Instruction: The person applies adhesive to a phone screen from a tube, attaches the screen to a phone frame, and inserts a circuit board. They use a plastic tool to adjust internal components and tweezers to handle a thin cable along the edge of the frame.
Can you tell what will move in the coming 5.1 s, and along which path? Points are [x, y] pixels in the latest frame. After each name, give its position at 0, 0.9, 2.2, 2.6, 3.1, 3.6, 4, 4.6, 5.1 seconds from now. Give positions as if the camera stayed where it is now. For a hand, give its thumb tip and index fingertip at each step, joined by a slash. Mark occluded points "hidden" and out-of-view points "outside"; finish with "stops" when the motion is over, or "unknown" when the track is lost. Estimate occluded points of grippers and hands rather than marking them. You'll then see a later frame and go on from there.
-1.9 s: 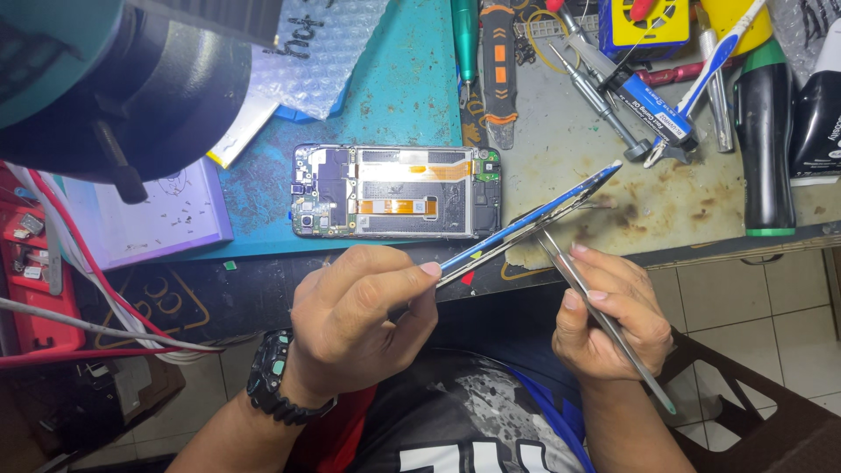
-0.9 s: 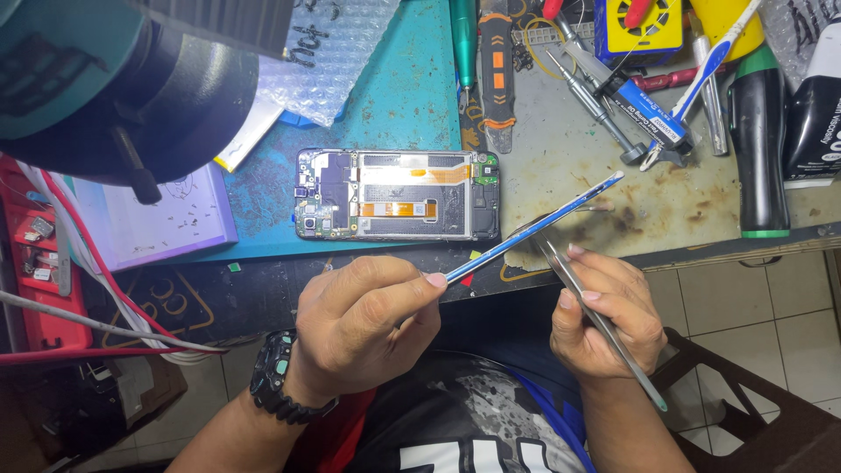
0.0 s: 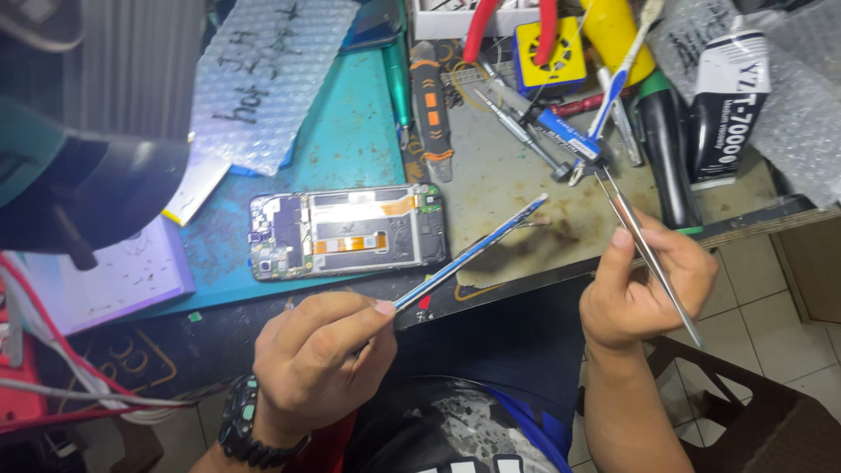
blue-edged phone frame: [463, 259] [462, 255] [474, 282] [480, 289] [473, 278] [456, 262] [463, 267] stops
long metal tweezers: [649, 258] [659, 251] [589, 335] [599, 338] [584, 337] [581, 333] stops
left hand: [385, 311]/[380, 306] [383, 308]/[378, 303] [370, 302]/[374, 302] [375, 307]/[369, 315] [369, 299]/[369, 301] [364, 298]/[363, 285] [371, 302]/[369, 296] stops
right hand: [624, 228]/[655, 236] [643, 221]/[669, 231] [555, 305]/[589, 308] [560, 307]/[595, 312] [555, 312]/[589, 309] [550, 311]/[584, 306] [546, 307]/[582, 303] stops

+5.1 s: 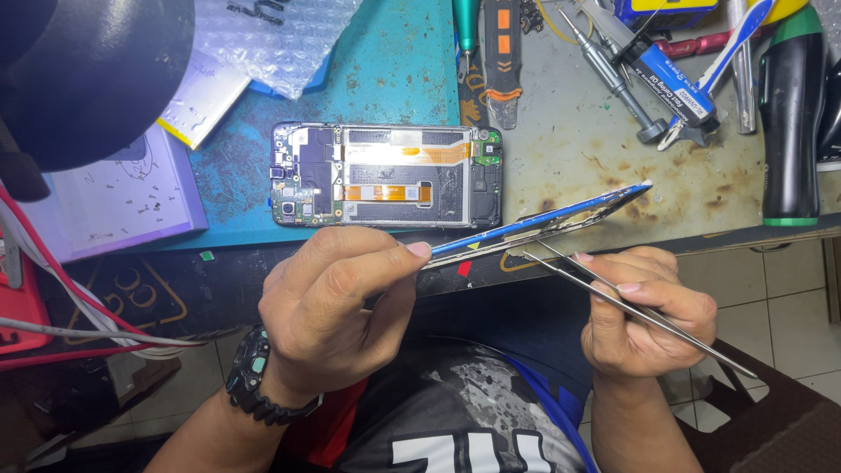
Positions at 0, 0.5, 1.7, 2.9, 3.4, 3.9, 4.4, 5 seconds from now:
blue-edged phone frame: [530, 229] [528, 229] [538, 239] [541, 240] [543, 245] [543, 247] [544, 248] [542, 240]
left hand: [409, 254]/[416, 250] [407, 256]/[413, 252] [419, 271]/[420, 274] [419, 270]/[424, 273] [424, 275]/[426, 278] [428, 276]/[426, 280] [428, 276]/[426, 280] [418, 269]/[422, 272]

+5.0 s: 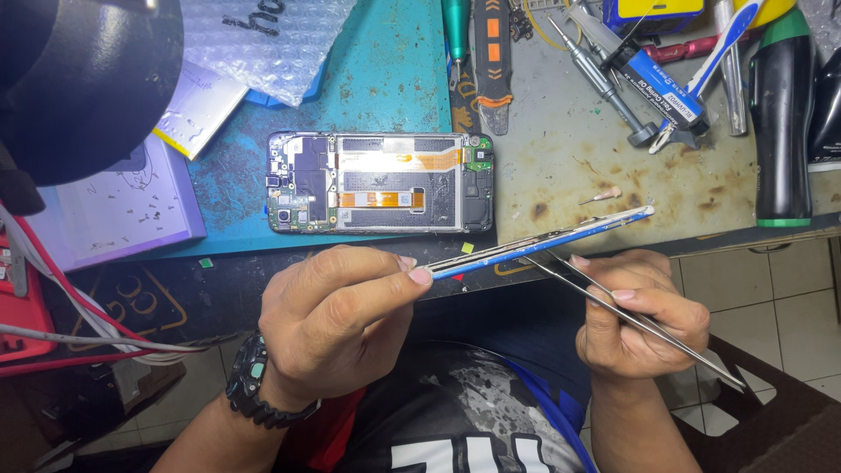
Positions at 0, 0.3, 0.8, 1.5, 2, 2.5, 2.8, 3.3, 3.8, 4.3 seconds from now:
blue-edged phone frame: [534, 243] [530, 240] [520, 234] [518, 222] [519, 226] [514, 225] [513, 232] [518, 238] stops
long metal tweezers: [636, 319] [633, 318] [693, 319] [756, 240] [756, 239] [766, 291] [656, 332] [642, 333] stops
left hand: [413, 274]/[415, 276] [416, 268]/[412, 268] [404, 260]/[405, 253] [408, 249]/[402, 234] [408, 251]/[405, 237] [404, 250]/[401, 235] [398, 252]/[395, 241] [398, 270]/[394, 256] stops
right hand: [597, 282]/[640, 285] [595, 283]/[639, 286] [679, 282]/[717, 292] [744, 198]/[774, 216] [751, 195]/[779, 213] [736, 241]/[781, 253] [622, 295]/[663, 299] [606, 296]/[652, 298] [598, 292]/[644, 295] [599, 293]/[643, 293]

